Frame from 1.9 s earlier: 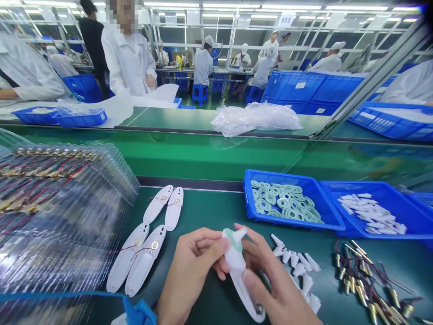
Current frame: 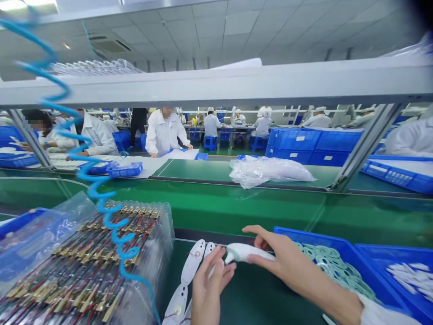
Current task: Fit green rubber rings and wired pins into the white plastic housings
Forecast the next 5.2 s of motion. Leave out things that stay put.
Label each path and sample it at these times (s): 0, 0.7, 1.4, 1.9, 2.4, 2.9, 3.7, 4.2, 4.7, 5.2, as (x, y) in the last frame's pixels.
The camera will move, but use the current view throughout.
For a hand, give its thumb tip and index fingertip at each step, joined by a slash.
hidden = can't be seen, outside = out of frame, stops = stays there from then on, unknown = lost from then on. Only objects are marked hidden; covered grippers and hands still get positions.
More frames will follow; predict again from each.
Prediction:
white housing with green ring and nozzle: (248, 254) (248, 213) (345, 231) stops
white oval plastic housing: (209, 252) (214, 258) (257, 289) stops
left hand: (221, 255)/(223, 248) (219, 285)/(229, 262) outside outside outside outside outside (384, 312)/(401, 311) (310, 259)/(312, 261) (316, 262)/(309, 254)
right hand: (250, 252)/(241, 231) (241, 210)/(242, 203) outside outside outside outside/(394, 322) outside/(364, 308) outside unknown

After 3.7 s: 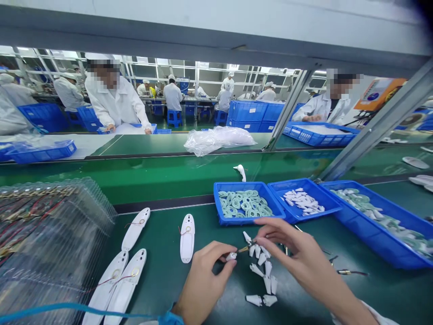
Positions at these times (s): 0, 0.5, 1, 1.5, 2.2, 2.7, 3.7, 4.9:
white plastic nozzle: (232, 256) hidden hidden hidden (271, 242) (243, 257) (244, 259) (240, 262)
brass pin with wires: (245, 249) (344, 224) hidden hidden hidden hidden hidden hidden
green rubber ring: hidden hidden hidden hidden (241, 217) (233, 252) (236, 255) (234, 259)
left hand: (232, 258)/(240, 252) (267, 223)/(276, 219) (236, 204)/(238, 205) (240, 205)/(237, 200) (250, 218)/(242, 209) (245, 257)/(236, 245) (240, 262)/(239, 246) (238, 262)/(241, 250)
right hand: (259, 235)/(254, 225) (390, 220)/(396, 208) (418, 307)/(405, 289) (265, 264)/(262, 244) (275, 234)/(261, 235) (238, 257)/(241, 255) (242, 259)/(241, 261) (235, 264)/(240, 272)

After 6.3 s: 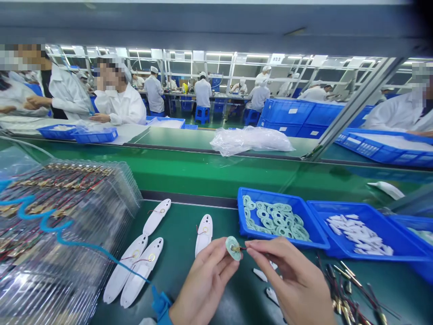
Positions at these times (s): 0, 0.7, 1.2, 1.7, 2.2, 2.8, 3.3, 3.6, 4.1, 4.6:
white oval plastic housing: (204, 236) (204, 236) (204, 236) (204, 236) (204, 236) (204, 236) (203, 230) (203, 239) (211, 257) (212, 257)
white plastic nozzle: hidden hidden hidden hidden (240, 250) hidden hidden hidden (269, 263) (270, 267)
brass pin with wires: (238, 248) (229, 250) (225, 245) (234, 247) (226, 244) (247, 234) (248, 230) (253, 239) (246, 254) (246, 258)
green rubber ring: (233, 248) (229, 252) (226, 246) (233, 249) (231, 245) (249, 237) (250, 233) (254, 243) (260, 259) (261, 262)
left hand: (232, 243)/(234, 241) (234, 249)/(236, 247) (225, 241)/(229, 238) (237, 250)/(235, 253) (231, 236)/(231, 244) (211, 239)/(209, 220) (208, 230)/(209, 215) (209, 231)/(207, 209) (222, 238)/(226, 238) (227, 239)/(228, 241)
right hand: (250, 250)/(247, 250) (235, 253)/(230, 236) (229, 250)/(223, 232) (235, 253)/(228, 238) (236, 254)/(230, 252) (254, 236)/(244, 236) (260, 235)/(245, 221) (256, 239)/(245, 238) (245, 251)/(249, 265) (247, 259)/(251, 270)

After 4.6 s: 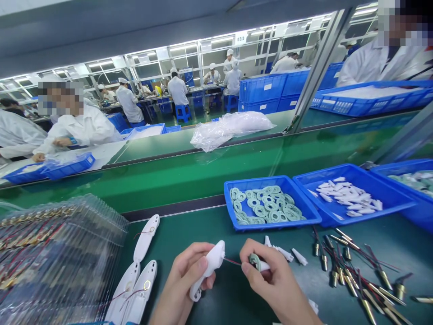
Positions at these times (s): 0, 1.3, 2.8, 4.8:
white oval plastic housing: (208, 269) (216, 269) (210, 278) (218, 270)
white plastic nozzle: (264, 266) (258, 268) (223, 259) (223, 236)
brass pin with wires: (239, 263) (236, 261) (216, 267) hidden
green rubber ring: (255, 263) (247, 260) (225, 261) (213, 232)
left hand: (210, 254)/(217, 251) (221, 273)/(219, 244) (224, 276)/(222, 251) (214, 239)/(209, 225)
right hand: (240, 264)/(247, 275) (230, 259)/(237, 264) (225, 260)/(229, 272) (226, 247)/(217, 222)

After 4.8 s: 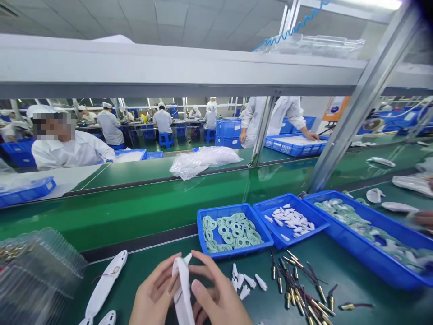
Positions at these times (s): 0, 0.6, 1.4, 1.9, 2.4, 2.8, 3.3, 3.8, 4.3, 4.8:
white oval plastic housing: (183, 291) (194, 208) (179, 201) (182, 206) stops
white oval plastic housing: (106, 283) hidden hidden (114, 272) (137, 280) (154, 278) (156, 273) stops
white plastic nozzle: (189, 257) (196, 193) (183, 199) (173, 203) stops
green rubber ring: (185, 262) (180, 199) hidden hidden hidden hidden hidden hidden hidden hidden
white plastic nozzle: hidden hidden hidden hidden hidden (278, 217) (265, 216) (241, 246) (218, 271) (216, 272)
green rubber ring: hidden hidden hidden hidden hidden hidden hidden (228, 239) (210, 267) (211, 270)
left hand: (184, 268)/(183, 256) (180, 198)/(179, 196) (170, 193)/(166, 190) (120, 278)/(119, 262) (141, 309)/(144, 284) (157, 302)/(164, 282) (249, 231)/(245, 224) (231, 244)/(228, 231) (215, 276)/(217, 258) (212, 279)/(217, 263)
right hand: (195, 275)/(190, 252) (223, 250)/(203, 257) unknown

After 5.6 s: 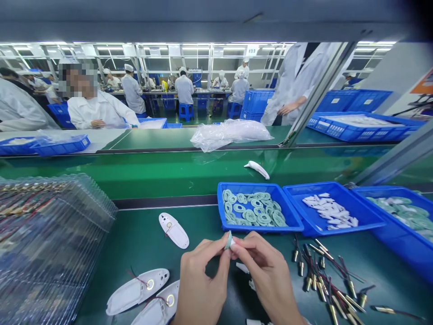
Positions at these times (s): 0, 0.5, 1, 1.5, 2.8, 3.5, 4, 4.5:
white oval plastic housing: (174, 230) (174, 230) (174, 230) (174, 230) (174, 230) (177, 232) (216, 234) (247, 219)
white plastic nozzle: (233, 244) (235, 256) (252, 273) hidden hidden hidden hidden hidden
green rubber ring: (229, 241) (231, 249) (258, 279) (232, 250) (226, 247) (125, 250) (176, 246) (201, 223)
brass pin with wires: hidden hidden (348, 296) (348, 280) (229, 246) (125, 249) (177, 238) (207, 217)
left hand: (228, 248)/(236, 233) (237, 257)/(232, 238) (270, 284)/(261, 276) (230, 242)/(231, 238) (221, 237)/(224, 238) (125, 245)/(129, 236) (180, 248)/(186, 242) (214, 218)/(214, 203)
right hand: (233, 244)/(230, 254) (292, 267)/(281, 261) (344, 292)/(335, 289) (365, 279)/(359, 275) (238, 239)/(230, 225) (183, 239)/(174, 226) (230, 234)/(215, 249) (261, 221)/(245, 229)

